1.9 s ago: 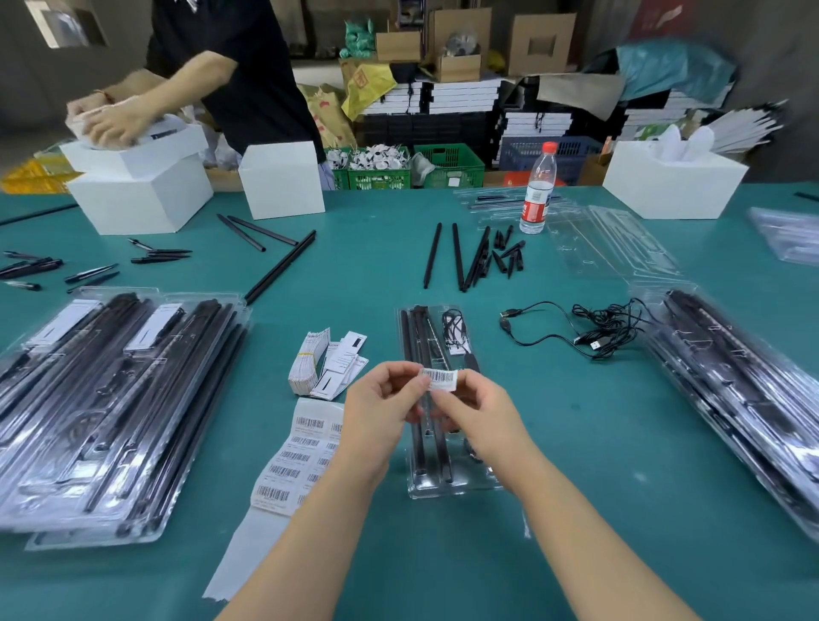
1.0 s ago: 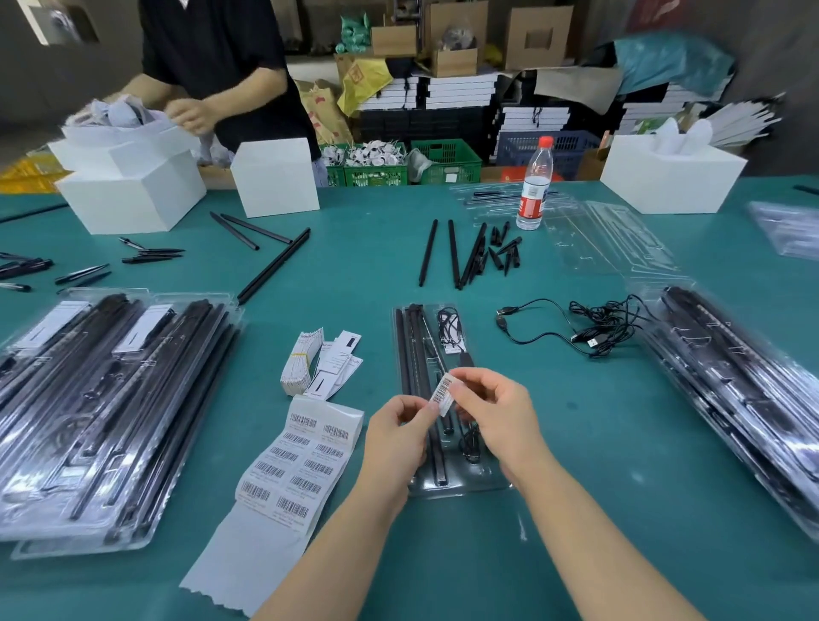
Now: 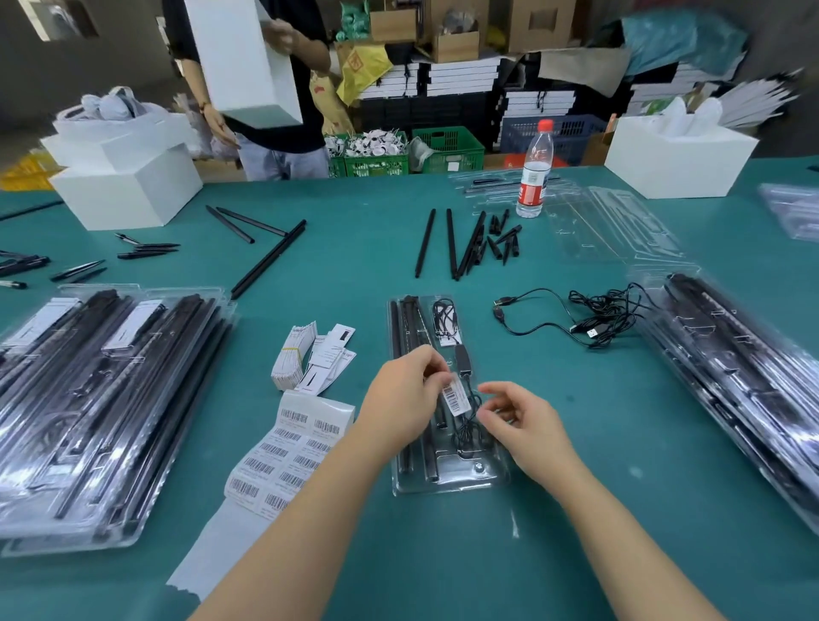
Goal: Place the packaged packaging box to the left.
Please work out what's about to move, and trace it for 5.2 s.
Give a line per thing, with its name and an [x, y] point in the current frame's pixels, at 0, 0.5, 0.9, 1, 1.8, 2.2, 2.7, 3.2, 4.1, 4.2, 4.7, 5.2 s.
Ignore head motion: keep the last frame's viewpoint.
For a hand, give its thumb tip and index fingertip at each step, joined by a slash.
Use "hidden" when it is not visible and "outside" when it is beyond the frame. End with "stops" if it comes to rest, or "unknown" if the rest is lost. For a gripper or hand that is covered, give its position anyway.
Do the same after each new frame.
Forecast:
small barcode sticker: [456, 397] [478, 418] [474, 420] [473, 421] [470, 422] [469, 422] [469, 424] [469, 419] [470, 423] [470, 423] [465, 406] hidden
clear plastic package of black rods: [439, 394] [439, 394] [439, 394] [439, 394] [439, 394] [439, 394] [439, 394] [439, 394] [438, 391] [438, 390] [440, 353] [20, 365]
left hand: [450, 372]/[446, 378] [479, 416]/[471, 402] [476, 416]/[471, 406] [476, 416]/[470, 407] [474, 422]/[466, 400] [476, 438]/[468, 388] [471, 395]/[461, 389] [490, 435]/[461, 386] [394, 374]/[388, 378] [395, 376]/[386, 371] [428, 361]/[442, 306] [106, 352]/[129, 271]
right hand: [479, 412]/[475, 391] [466, 454]/[477, 401] [489, 438]/[481, 400] [489, 436]/[481, 399] [485, 439]/[482, 402] [489, 440]/[483, 406] [488, 440]/[483, 407] [503, 439]/[475, 408] [501, 426]/[474, 411] [495, 426]/[473, 410] [494, 419]/[486, 391] [497, 424]/[489, 409]

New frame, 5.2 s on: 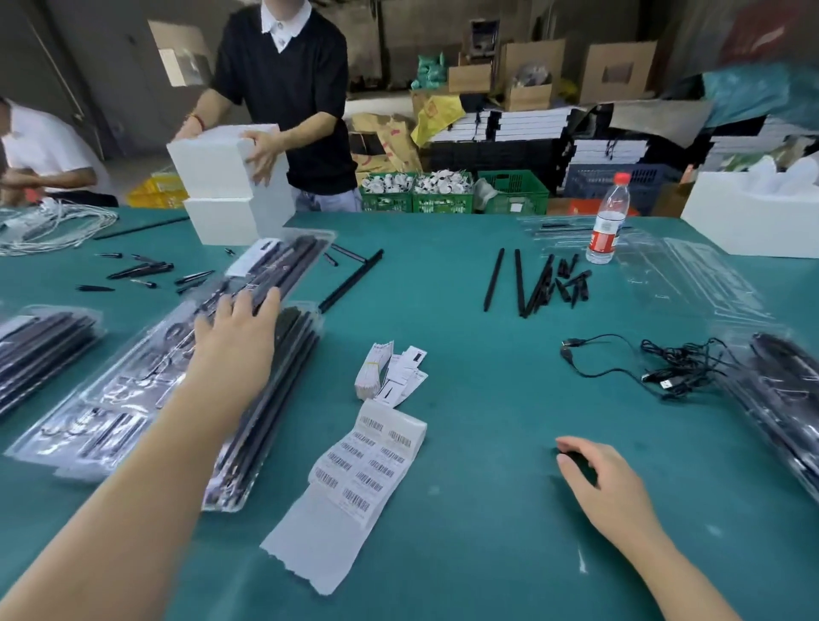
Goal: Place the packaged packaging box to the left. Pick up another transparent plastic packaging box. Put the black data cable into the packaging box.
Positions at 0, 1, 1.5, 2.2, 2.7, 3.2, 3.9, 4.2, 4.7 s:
clear plastic package of black rods: [179, 348] [155, 375] stops
clear plastic package of black rods: [793, 399] [793, 399] [793, 399] outside [647, 327] [585, 353] [643, 487] [635, 487] [635, 487]
black data cable: [678, 359] [678, 359] [678, 359] [678, 359] [546, 296] [496, 338] [509, 392] [499, 393] [499, 412]
left hand: [241, 345]/[265, 282] [239, 354]/[240, 324] [474, 431]/[464, 403] [468, 420]/[469, 413] [477, 421]/[460, 402] [509, 345]/[505, 358] [488, 386]/[501, 387] [494, 392]/[501, 392] [487, 394]/[499, 392]
right hand: [564, 459]/[556, 444] [558, 460]/[550, 450] [696, 406]/[697, 393] [788, 434]/[790, 408] [658, 350]/[655, 316] [603, 397]/[593, 355] [536, 431]/[545, 390] [503, 404]/[490, 390] [500, 415]/[492, 421]

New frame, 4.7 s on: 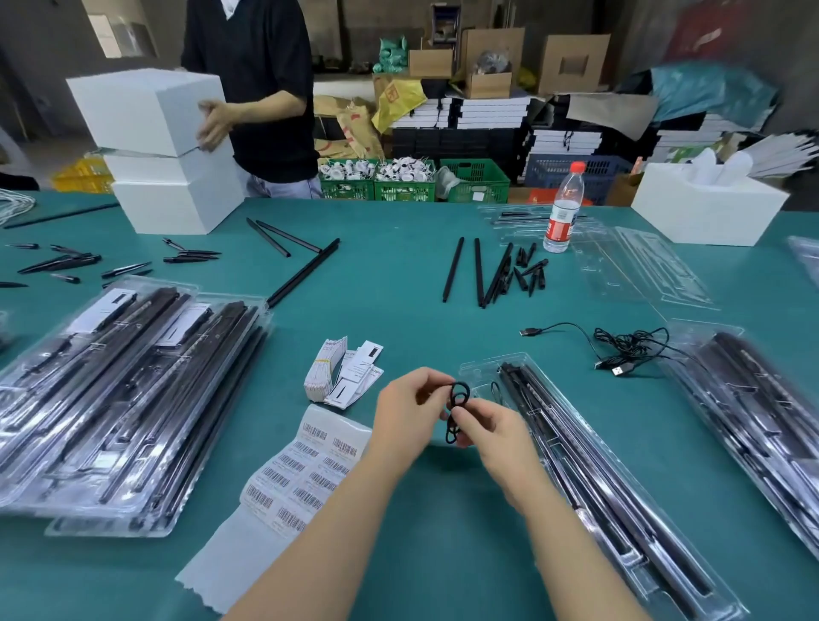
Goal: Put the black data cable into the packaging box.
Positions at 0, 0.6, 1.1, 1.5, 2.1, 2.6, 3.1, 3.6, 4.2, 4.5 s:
black data cable: [457, 407] [478, 403] [469, 407] [465, 411] [462, 418] [458, 420] [465, 409] [468, 406] [442, 396] [444, 399]
left hand: [443, 391]/[455, 388] [448, 407]/[466, 385] [427, 399]/[433, 404] [443, 420]/[459, 399] [441, 420]/[456, 407] [441, 410]/[456, 399] [450, 407]/[472, 399] [452, 404]/[471, 389] [441, 401]/[456, 402] [444, 406]/[459, 403]
right hand: [456, 411]/[448, 418] [474, 403]/[463, 396] [462, 412]/[452, 400] [461, 414]/[454, 403] [456, 421]/[451, 411] [454, 427]/[444, 422] [457, 421]/[454, 410] [461, 420]/[451, 412] [483, 416]/[473, 390] [467, 413]/[465, 393]

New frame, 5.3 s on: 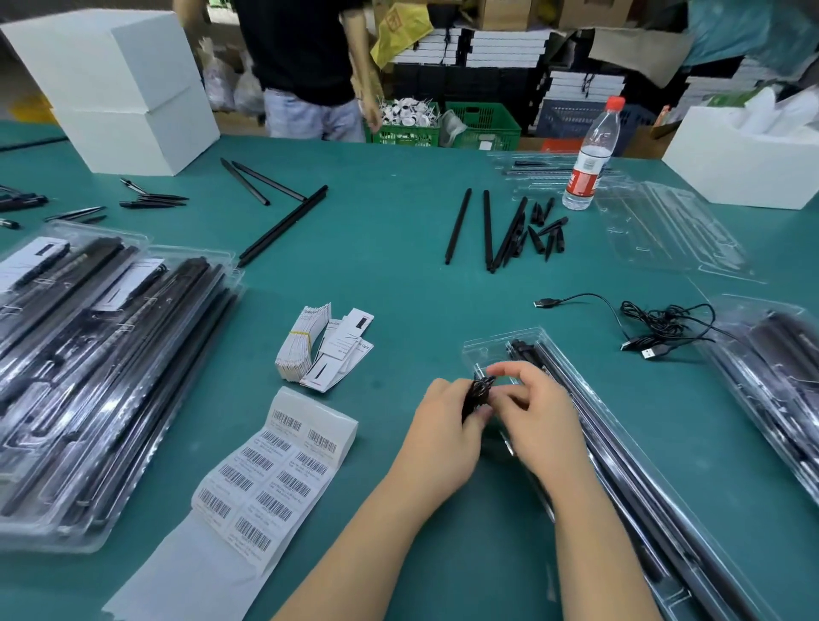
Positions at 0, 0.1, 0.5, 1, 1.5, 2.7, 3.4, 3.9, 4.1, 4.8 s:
clear plastic package of black rods: [600, 461] [600, 461] [600, 461] [600, 464] [579, 486] [536, 498] stops
black data cable: [477, 394] [472, 393] [423, 366] [464, 378] [476, 372] [430, 379] [437, 387] [454, 389] [454, 388] [466, 393]
left hand: [482, 400]/[483, 407] [479, 391]/[487, 396] [432, 367]/[439, 379] [468, 395]/[452, 401] [470, 386]/[460, 396] [458, 388]/[447, 386] [457, 390]/[442, 392] [446, 390]/[452, 393] [454, 394]/[452, 393] [452, 374]/[450, 370]
right hand: [489, 391]/[484, 376] [492, 384]/[486, 369] [505, 383]/[496, 375] [487, 406]/[516, 366] [496, 435]/[510, 369] [475, 430]/[489, 375] stops

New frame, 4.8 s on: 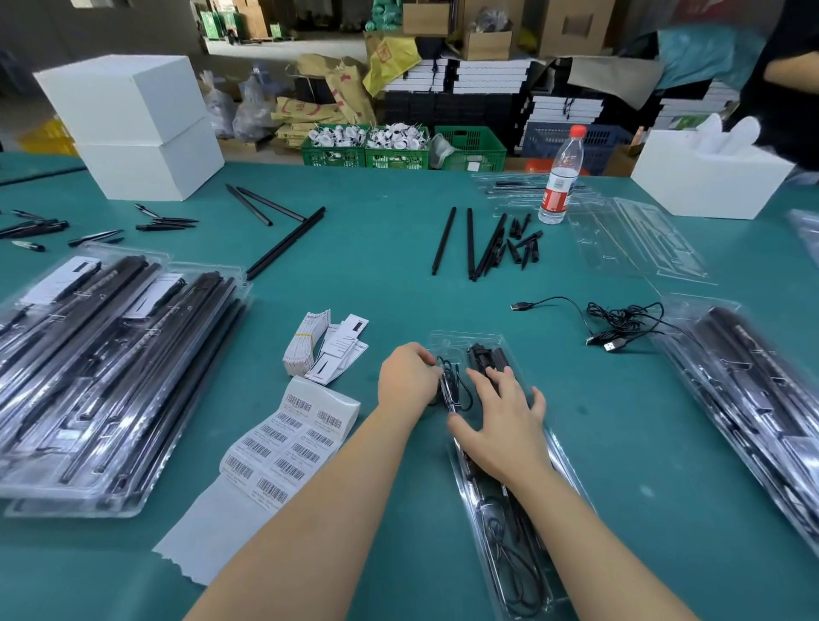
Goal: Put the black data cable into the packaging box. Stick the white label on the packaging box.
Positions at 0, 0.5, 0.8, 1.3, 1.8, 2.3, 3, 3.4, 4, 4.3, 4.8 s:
left hand: [437, 367]/[435, 363] [432, 388]/[444, 379] [441, 391]/[437, 358] [436, 394]/[439, 355] [436, 383]/[439, 372] [433, 404]/[438, 375] [445, 405]/[437, 375] [445, 398]/[430, 389] [450, 383]/[421, 394] [440, 381]/[419, 392] [345, 342]/[345, 343]

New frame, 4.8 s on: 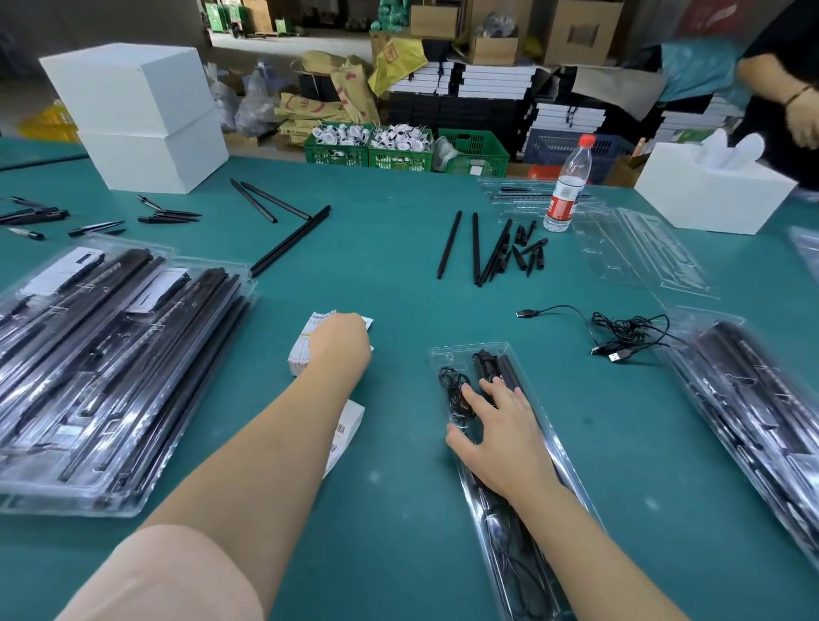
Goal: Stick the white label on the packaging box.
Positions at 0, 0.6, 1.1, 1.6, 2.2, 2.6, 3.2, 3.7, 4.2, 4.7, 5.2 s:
white label card with black mark: [361, 328] [361, 321] [417, 369] [430, 385] [434, 385] [438, 385] [440, 385] [443, 382] [465, 388] stops
left hand: [351, 344]/[351, 345] [345, 335]/[345, 327] [405, 374]/[408, 374] [419, 384]/[430, 389] [424, 389]/[432, 386] [422, 388]/[433, 387] [428, 380]/[443, 383] [434, 381]/[446, 380] [449, 362]/[462, 379] [449, 372]/[457, 381] [453, 380]/[443, 372]

